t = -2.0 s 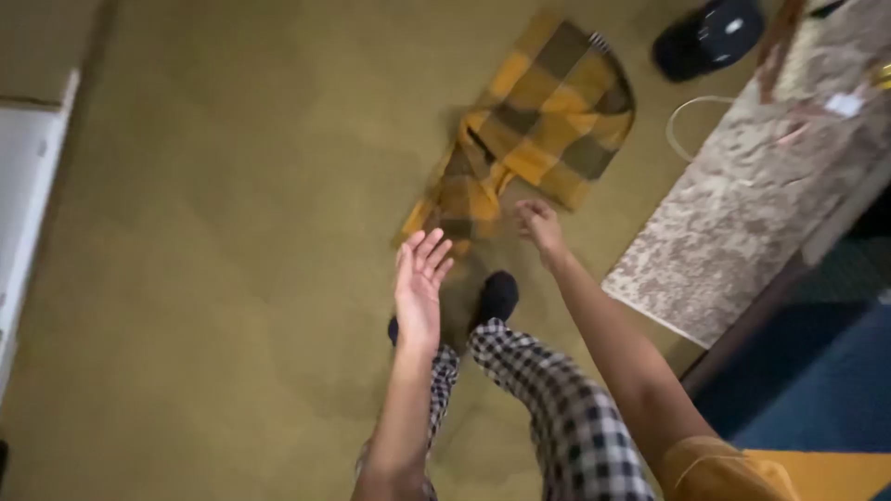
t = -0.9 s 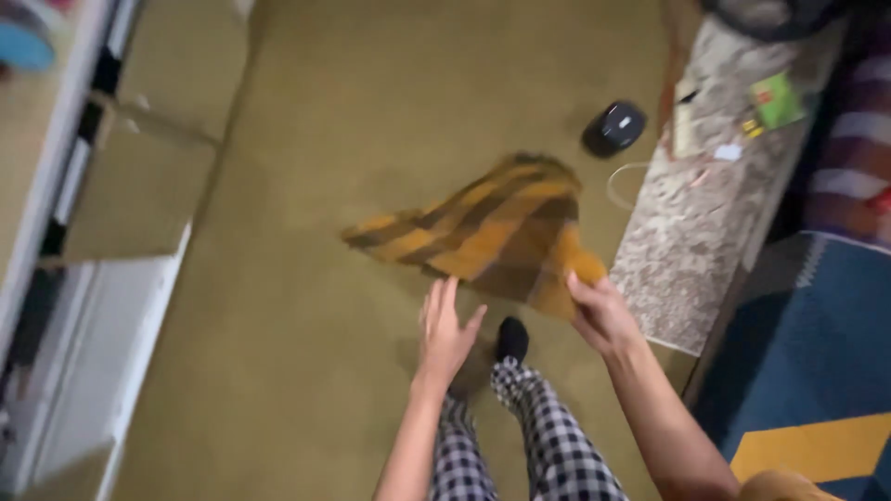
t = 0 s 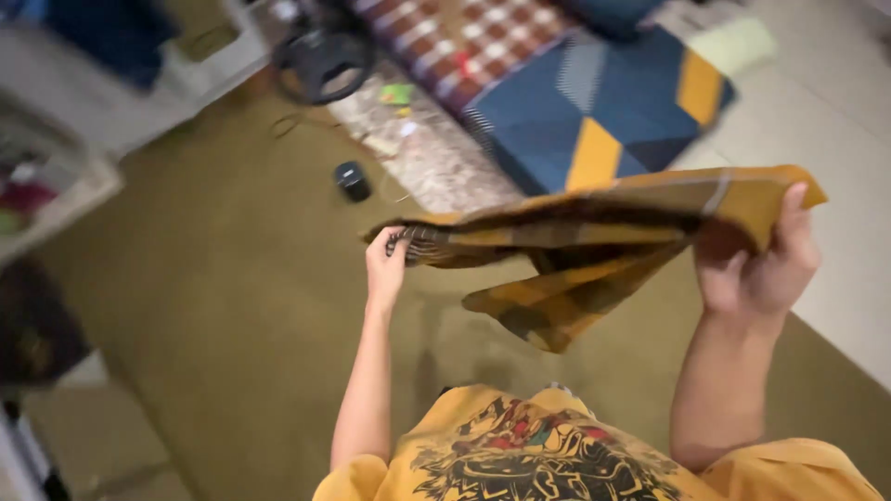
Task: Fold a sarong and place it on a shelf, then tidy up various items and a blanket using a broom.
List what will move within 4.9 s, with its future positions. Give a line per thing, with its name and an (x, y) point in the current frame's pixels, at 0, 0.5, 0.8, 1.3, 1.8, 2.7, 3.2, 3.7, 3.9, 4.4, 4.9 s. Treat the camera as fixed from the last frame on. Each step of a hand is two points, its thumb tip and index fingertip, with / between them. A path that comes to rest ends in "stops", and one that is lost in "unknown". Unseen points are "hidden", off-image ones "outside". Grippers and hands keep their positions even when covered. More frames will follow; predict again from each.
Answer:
yellow and brown plaid sarong: (585, 244) (795, 316) outside outside outside outside outside outside outside outside outside
left hand: (406, 237)/(408, 232) outside outside outside outside outside outside outside outside outside outside
right hand: (804, 187)/(763, 193) (869, 317)/outside outside outside outside outside outside outside outside outside outside

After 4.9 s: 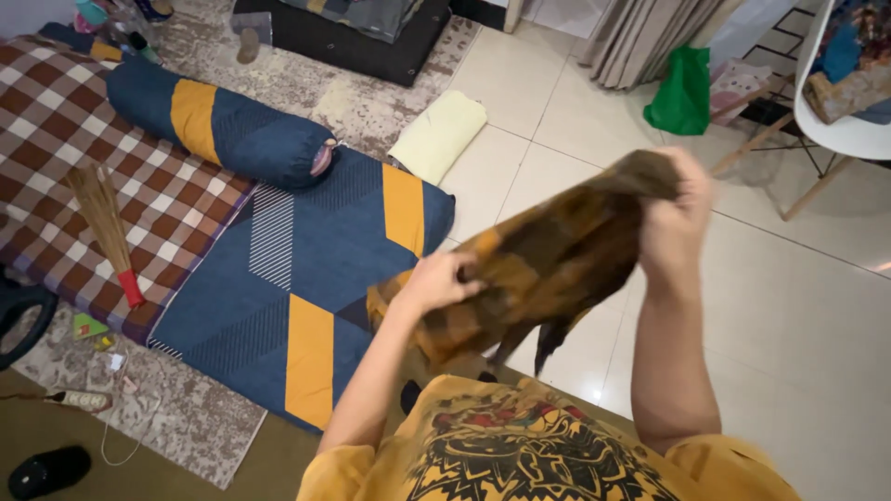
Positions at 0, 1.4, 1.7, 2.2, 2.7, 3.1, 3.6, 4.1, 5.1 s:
yellow and brown plaid sarong: (536, 264) (518, 269) (503, 267) (508, 279) (517, 272) (512, 233) (313, 289) (266, 270) (176, 226)
left hand: (481, 288)/(474, 266) (510, 255)/(507, 232) (487, 222)/(473, 208) (505, 234)/(508, 218) (510, 274)/(492, 267) (308, 338)/(293, 339) outside unknown
right hand: (642, 192)/(635, 166) (574, 209)/(568, 198) (551, 221)/(547, 191) (533, 236)/(522, 224) (535, 200)/(525, 198) (684, 62)/(683, 63) (557, 62)/(566, 64) (519, 47)/(502, 34) outside

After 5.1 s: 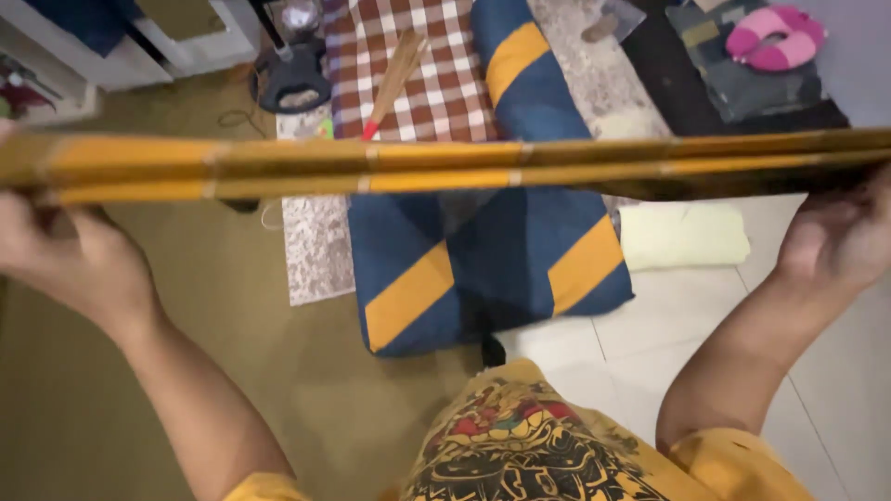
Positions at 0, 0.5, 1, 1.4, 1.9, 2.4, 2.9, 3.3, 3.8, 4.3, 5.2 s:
yellow and brown plaid sarong: (445, 167) (449, 308) (456, 258) (457, 256) (460, 269) (453, 265) (441, 152) (459, 256) (457, 246) (462, 258) (460, 242)
left hand: (65, 180)/(46, 146) (225, 377)/(221, 365) (322, 265)/(314, 261) (363, 233)/(358, 230) (391, 264)/(363, 248) (402, 257)/(391, 275) (362, 213)/(351, 201) (363, 306)/(370, 307) (395, 267)/(370, 255) (407, 288)/(381, 280) (443, 269)/(427, 262)
right hand: outside/(889, 124) (706, 330)/(704, 318) (595, 242)/(602, 242) (553, 219)/(559, 218) (526, 243)/(563, 231) (506, 248)/(516, 251) (533, 170)/(541, 162) (567, 252)/(565, 255) (523, 230)/(534, 214) (491, 255)/(494, 240) (485, 261)/(488, 243)

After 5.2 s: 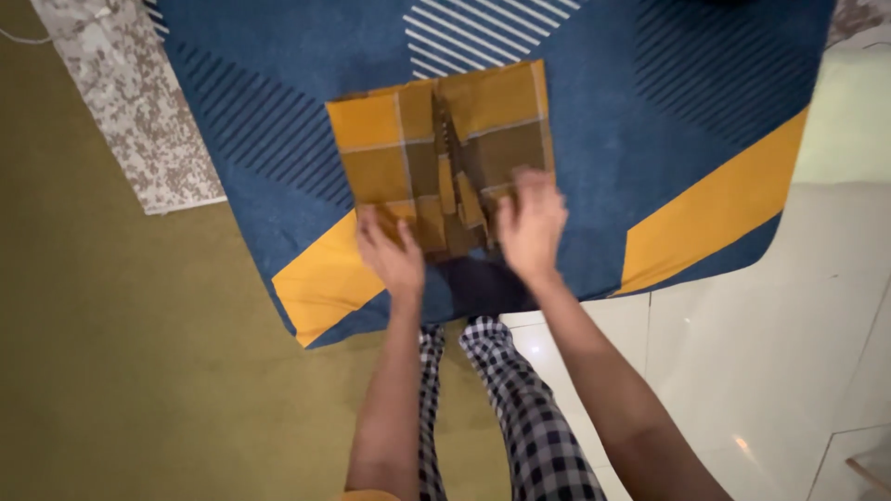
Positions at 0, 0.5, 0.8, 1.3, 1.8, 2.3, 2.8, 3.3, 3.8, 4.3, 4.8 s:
yellow and brown plaid sarong: (445, 160) (458, 199) (576, 414) hidden outside outside hidden hidden hidden hidden hidden
left hand: (410, 220)/(376, 206) (473, 279)/(449, 208) outside/(549, 377) outside outside outside unknown
right hand: (495, 211)/(508, 178) (492, 272)/(501, 215) outside/(633, 473) unknown

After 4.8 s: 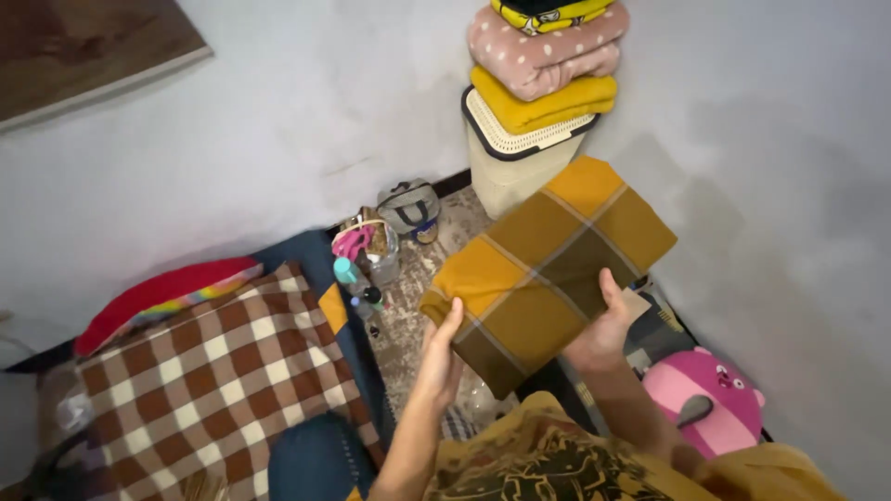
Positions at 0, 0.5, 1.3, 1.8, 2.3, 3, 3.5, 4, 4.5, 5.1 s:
yellow and brown plaid sarong: (550, 271) (498, 89) outside outside (553, 3) (542, 13) outside outside outside outside
left hand: (454, 303)/(459, 288) (429, 118)/(439, 119) outside outside (510, 30)/outside (508, 33)/(528, 2) (505, 6)/outside outside outside outside
right hand: (606, 272)/(567, 252) (567, 148)/(550, 134) (613, 36)/(600, 35) (615, 35)/(606, 33) (587, 49)/(581, 52) (567, 64)/(559, 62) (577, 24)/(569, 20) (568, 24)/(560, 37) (560, 37)/(556, 50) (578, 1)/(594, 16)

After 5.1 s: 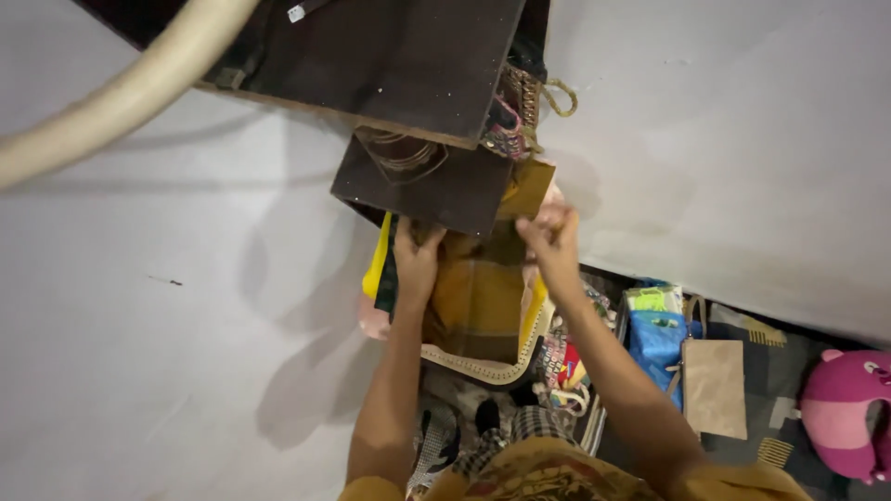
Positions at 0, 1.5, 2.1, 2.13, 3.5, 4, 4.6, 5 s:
yellow and brown plaid sarong: (480, 278) (433, 225) (433, 225) (433, 225) hidden hidden hidden hidden
left hand: (443, 227)/(426, 204) (368, 218)/(359, 205) (700, 412)/(712, 399) (724, 431)/(736, 419) outside unknown
right hand: (519, 222)/(539, 205) (531, 233)/(530, 202) outside outside unknown

